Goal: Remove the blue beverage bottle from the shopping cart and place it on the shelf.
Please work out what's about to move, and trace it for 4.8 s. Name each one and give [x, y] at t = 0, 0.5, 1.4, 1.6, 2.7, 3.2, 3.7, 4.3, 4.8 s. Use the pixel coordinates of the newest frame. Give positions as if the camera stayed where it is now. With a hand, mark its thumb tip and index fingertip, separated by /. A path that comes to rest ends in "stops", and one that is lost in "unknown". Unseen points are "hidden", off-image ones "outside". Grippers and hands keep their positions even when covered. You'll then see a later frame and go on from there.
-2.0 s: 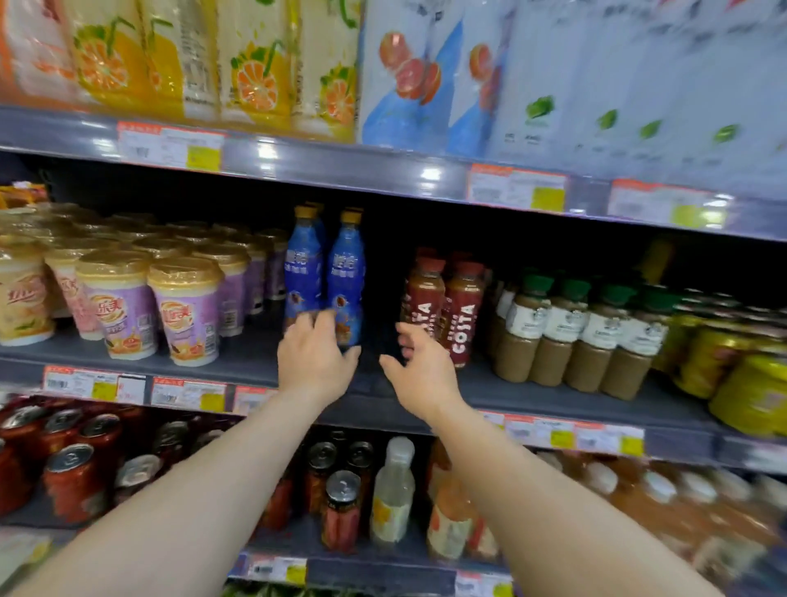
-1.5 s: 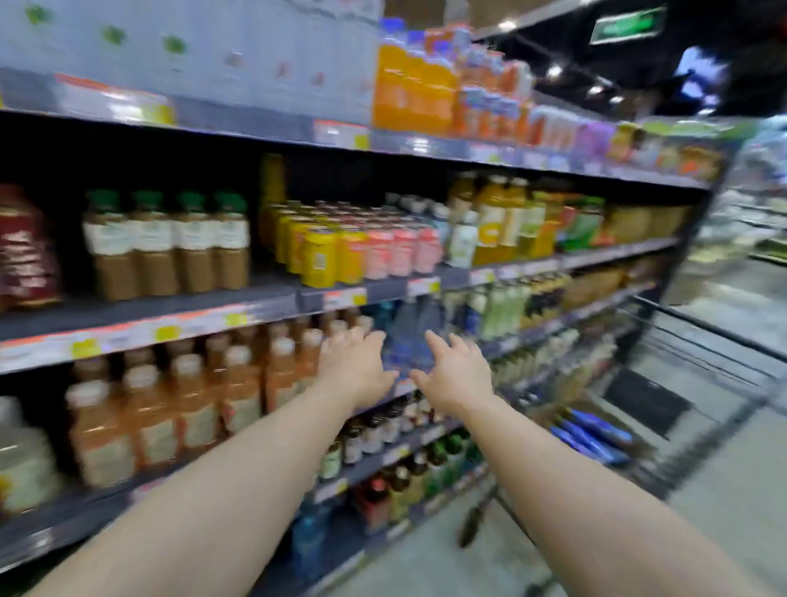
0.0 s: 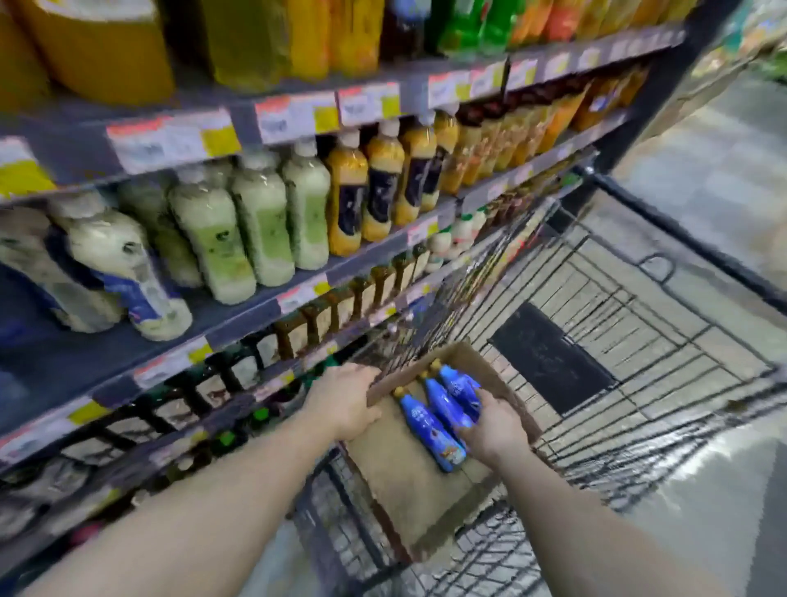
blue iced coffee bottle with gold cap: [429, 428] [429, 428] [390, 470] [393, 464] outside hidden hidden hidden hidden
blue iced coffee bottle with gold cap: [448, 407] [448, 407] [426, 418] [422, 422] outside hidden hidden hidden hidden
left hand: [388, 414]/[379, 368] [427, 423]/[411, 394] [423, 468]/[415, 464] [422, 457]/[415, 455] outside unknown
right hand: [454, 426]/[470, 394] [476, 410]/[480, 381] [442, 439]/[445, 424] [422, 455]/[439, 429] outside unknown

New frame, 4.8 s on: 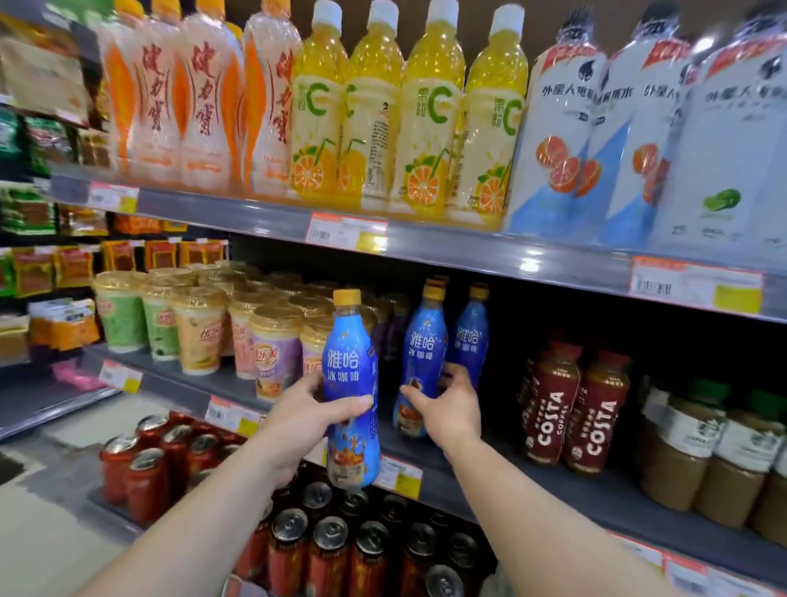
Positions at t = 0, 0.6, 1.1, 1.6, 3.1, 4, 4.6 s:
blue iced coffee bottle with gold cap: [349, 389] [441, 373] [463, 374] [464, 371] [474, 357] stops
blue iced coffee bottle with gold cap: [422, 359] [416, 334] [420, 356] [411, 356] [432, 351] stops
left hand: [377, 411]/[360, 384] [446, 398]/[437, 366] [435, 411]/[409, 363] [419, 409]/[413, 376] [542, 443]/[495, 402] unknown
right hand: [400, 387]/[436, 369] [425, 438]/[436, 392] [439, 413]/[460, 383] [433, 416]/[459, 379] [547, 475]/[568, 433] unknown

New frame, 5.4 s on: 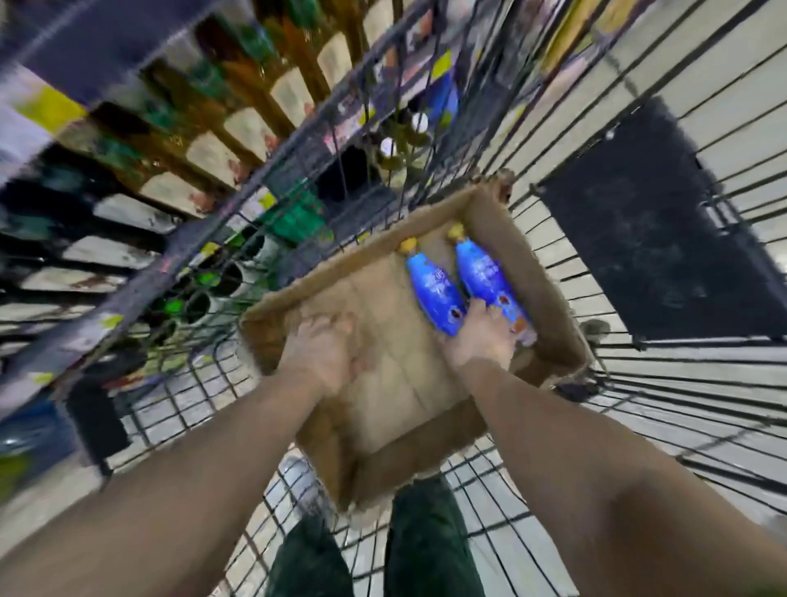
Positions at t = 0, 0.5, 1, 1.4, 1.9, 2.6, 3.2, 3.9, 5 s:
blue iced coffee bottle with gold cap: [434, 291] [383, 336] [350, 367] [286, 409] outside hidden hidden hidden hidden
blue iced coffee bottle with gold cap: [489, 282] [489, 282] [480, 287] [379, 360] outside hidden hidden hidden hidden
left hand: [365, 357]/[350, 315] [418, 345]/[408, 344] [383, 379]/[370, 369] [332, 413]/[316, 402] outside unknown
right hand: [443, 332]/[472, 308] [410, 387]/[409, 355] [476, 317]/[500, 288] [371, 410]/[392, 343] outside unknown

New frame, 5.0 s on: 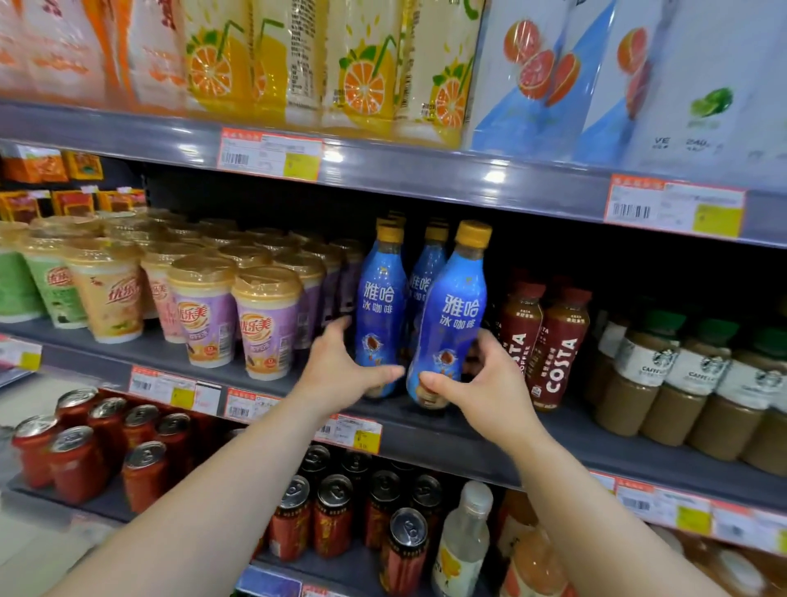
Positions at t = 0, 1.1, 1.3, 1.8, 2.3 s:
blue iced coffee bottle with gold cap: [450, 316] [423, 315] [425, 312] stops
left hand: [405, 372]/[358, 322] [387, 372]/[384, 339] [389, 371]/[386, 335] [392, 365]/[388, 329] [399, 368]/[368, 329]
right hand: [421, 378]/[445, 335] [398, 364]/[415, 337] [399, 361]/[416, 334] [398, 358]/[418, 331] [421, 373]/[453, 337]

